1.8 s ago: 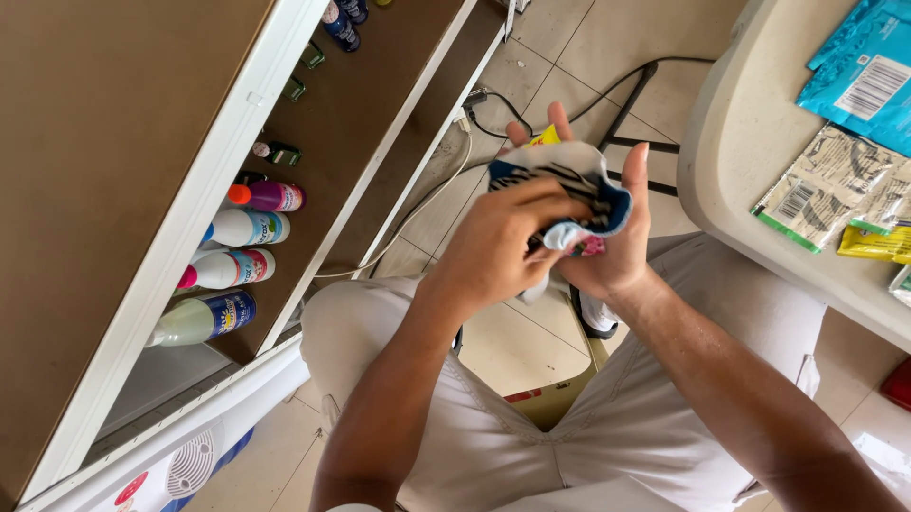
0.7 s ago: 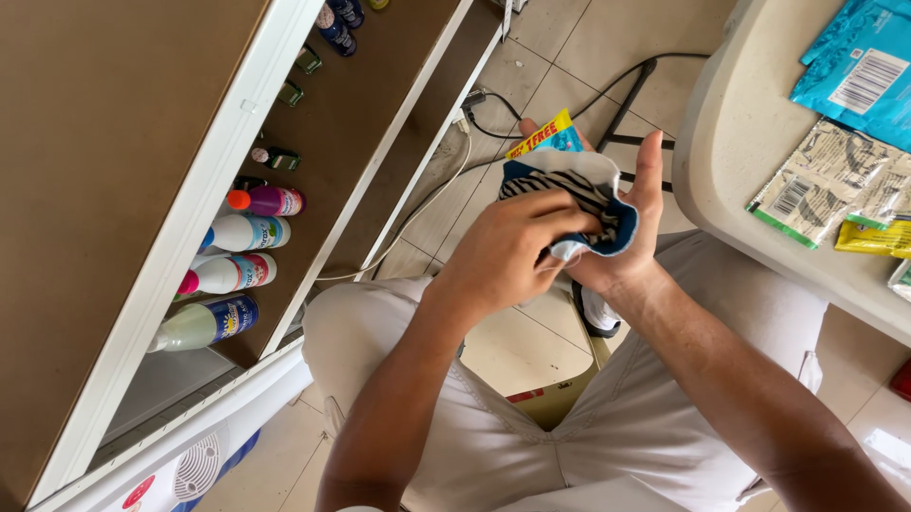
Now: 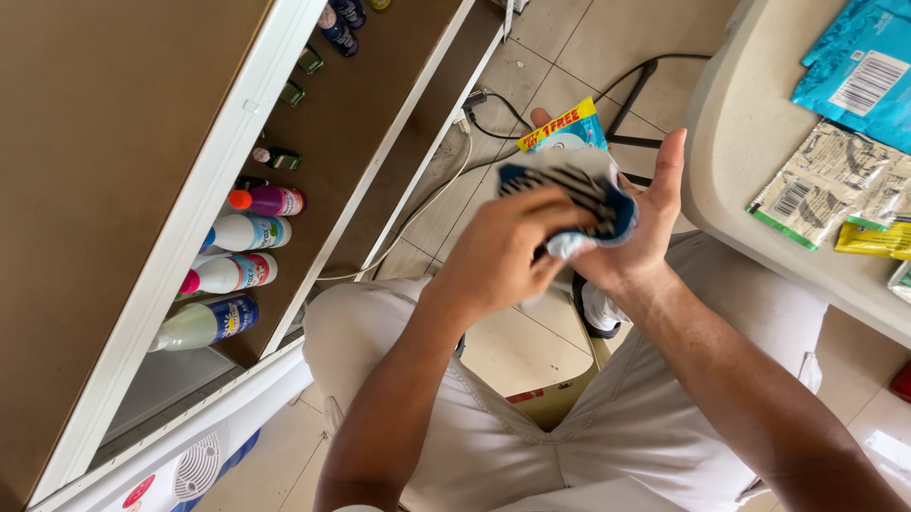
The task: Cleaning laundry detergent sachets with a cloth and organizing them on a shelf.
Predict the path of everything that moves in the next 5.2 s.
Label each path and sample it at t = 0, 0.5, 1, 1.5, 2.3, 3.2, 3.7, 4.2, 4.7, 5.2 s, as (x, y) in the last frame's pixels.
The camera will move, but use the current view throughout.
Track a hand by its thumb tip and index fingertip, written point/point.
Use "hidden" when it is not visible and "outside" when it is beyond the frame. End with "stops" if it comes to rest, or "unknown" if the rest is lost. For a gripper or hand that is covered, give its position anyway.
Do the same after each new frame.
striped blue and white cloth: (567, 196) (507, 167) (484, 131) (494, 134) (502, 144) (507, 195) (539, 186) (569, 234) (460, 129) (490, 150)
blue Downy sachet: (572, 164) (568, 185) (554, 196) (550, 205) (564, 196) (575, 172) (580, 158) (608, 144) (585, 161) (565, 169)
left hand: (576, 248)/(591, 231) (532, 167)/(517, 153) (506, 152)/(499, 136) (519, 168)/(520, 151) (522, 171)/(517, 152) (526, 166)/(510, 169) (555, 198)/(547, 186) (571, 255)/(576, 231) (469, 157)/(453, 136) (534, 179)/(507, 158)
right hand: (691, 136)/(550, 120) (599, 177)/(563, 169) (582, 216)/(544, 178) (579, 223)/(537, 184) (587, 207)/(551, 173) (607, 203)/(565, 138) (630, 166)/(570, 96) (663, 149)/(611, 92) (647, 172)/(574, 91) (605, 197)/(566, 130)

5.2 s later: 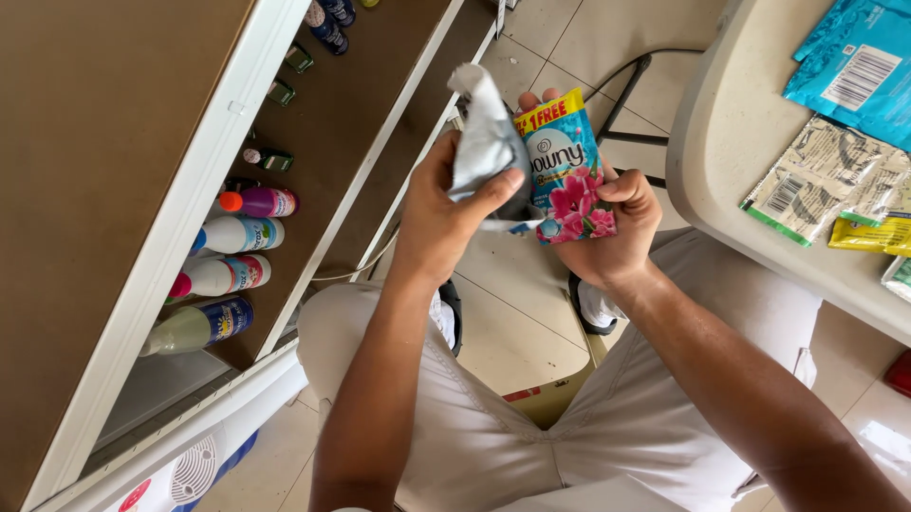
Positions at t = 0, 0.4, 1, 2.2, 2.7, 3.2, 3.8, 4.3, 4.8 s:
striped blue and white cloth: (487, 149) (497, 136) (478, 125) (515, 146) (544, 167) (552, 186) (549, 174) (535, 175) (479, 122)
blue Downy sachet: (562, 168) (553, 191) (539, 205) (560, 206) (579, 215) (568, 157) (567, 188) (560, 188) (532, 205)
left hand: (531, 179)/(504, 157) (536, 184)/(518, 166) (512, 163)/(506, 153) (540, 198)/(539, 185) (564, 225)/(565, 209) (559, 244)/(557, 235) (572, 230)/(566, 225) (559, 226)/(556, 217) (502, 164)/(506, 151)
right hand: (602, 196)/(563, 128) (583, 209)/(541, 150) (569, 215)/(519, 172) (633, 141)/(520, 152) (645, 138)/(541, 149) (680, 132)/(547, 104) (640, 154)/(542, 143) (615, 151)/(534, 144) (560, 236)/(522, 187)

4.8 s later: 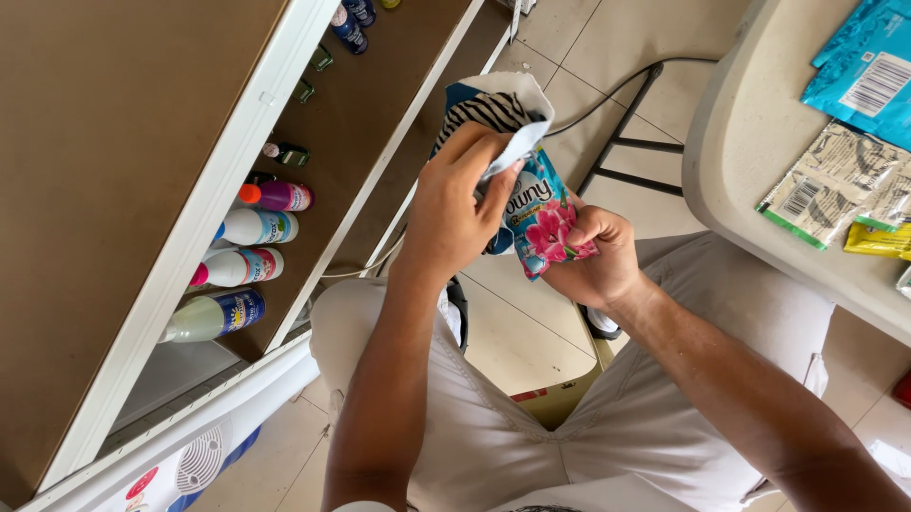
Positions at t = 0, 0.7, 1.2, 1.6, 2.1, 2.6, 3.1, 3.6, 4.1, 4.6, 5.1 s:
striped blue and white cloth: (494, 125) (496, 127) (554, 173) (557, 185) (564, 170) (483, 123) (484, 149) (512, 162) (486, 150) (509, 170) (448, 144)
blue Downy sachet: (542, 208) (547, 212) (583, 197) (582, 161) (594, 208) (547, 211) (545, 198) (531, 223) (517, 221) (535, 232) (509, 212)
left hand: (515, 167)/(520, 154) (518, 168)/(523, 157) (572, 233)/(585, 217) (572, 240)/(584, 223) (585, 218)/(591, 211) (511, 162)/(518, 140) (468, 153)/(488, 131) (524, 156)/(496, 138) (470, 130)/(475, 150) (528, 161)/(506, 154) (425, 120)/(429, 125)
right hand: (570, 239)/(533, 190) (587, 229)/(533, 181) (619, 168)/(573, 159) (664, 145)/(572, 104) (654, 148)/(574, 131) (571, 237)/(531, 187) (571, 236)/(536, 156) (525, 235)/(512, 192) (515, 216)/(507, 193) (526, 208)/(522, 203) (535, 210)/(530, 220)

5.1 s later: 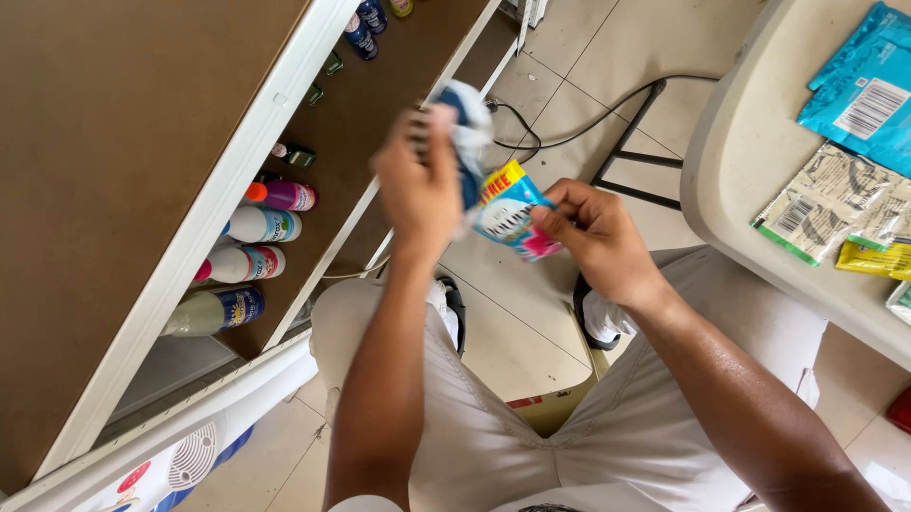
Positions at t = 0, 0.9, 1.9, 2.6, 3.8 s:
striped blue and white cloth: (458, 142) (497, 156) (558, 169) (549, 168) (519, 202)
blue Downy sachet: (515, 212) (542, 190) (599, 168) (592, 172) (611, 149)
left hand: (438, 117)/(441, 123) (502, 137)/(504, 171) (601, 212)/(600, 130) (580, 212)/(601, 147) (514, 208)/(531, 204)
right hand: (541, 211)/(535, 221) (534, 200)/(537, 183) (668, 158)/(568, 145) (673, 157)/(557, 137) (641, 143)/(608, 126)

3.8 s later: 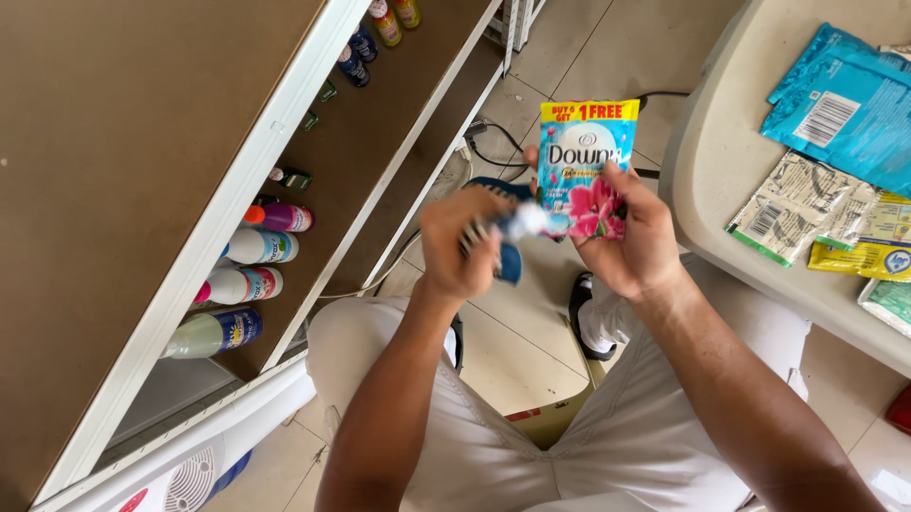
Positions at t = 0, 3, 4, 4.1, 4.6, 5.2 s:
striped blue and white cloth: (501, 220) hidden (510, 157) (482, 157) (416, 159) (434, 214)
blue Downy sachet: (854, 129) (854, 129) (854, 129) (854, 129) (854, 129) outside
right hand: (612, 162)/(581, 147) outside outside unknown

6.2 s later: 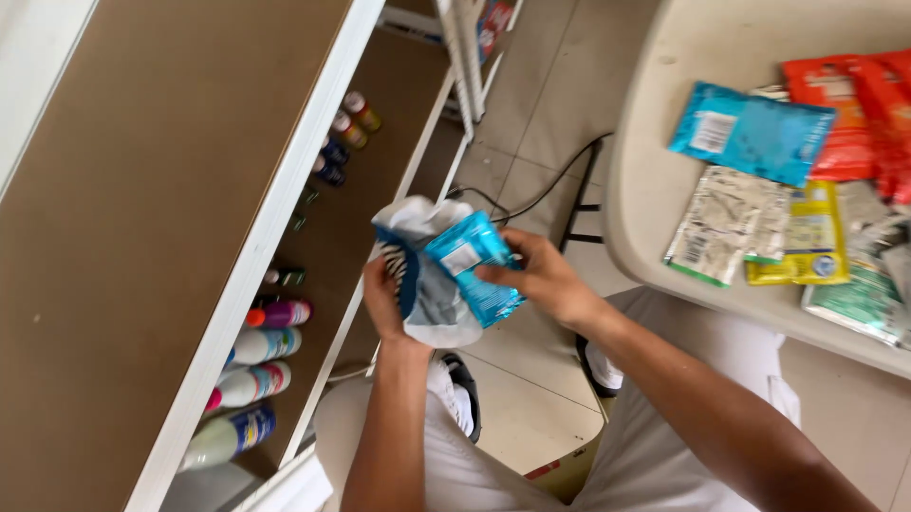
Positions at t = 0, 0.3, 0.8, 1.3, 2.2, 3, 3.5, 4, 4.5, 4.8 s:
striped blue and white cloth: (420, 270) (447, 274) (454, 272) (425, 265) (437, 268) (461, 270) (440, 261) (456, 275) (447, 265) (437, 263)
blue Downy sachet: (477, 267) (487, 274) (487, 280) (483, 289) (481, 292) (496, 296) (478, 294) (496, 296) (491, 264) (482, 261)
left hand: (393, 252)/(404, 252) (449, 255)/(443, 237) (459, 250)/(452, 251) (398, 237)/(427, 249) (436, 254)/(454, 261) (478, 254)/(459, 252) (437, 233)/(436, 248) (460, 252)/(462, 250) (433, 234)/(441, 234) (424, 230)/(437, 229)
right hand: (472, 281)/(475, 266) (472, 272)/(473, 262) (478, 258)/(488, 275) (481, 274)/(481, 268) (488, 285)/(485, 279) (486, 280)/(489, 271) (474, 286)/(472, 278) (491, 284)/(487, 265) (492, 270)/(479, 259) (484, 265)/(471, 256)

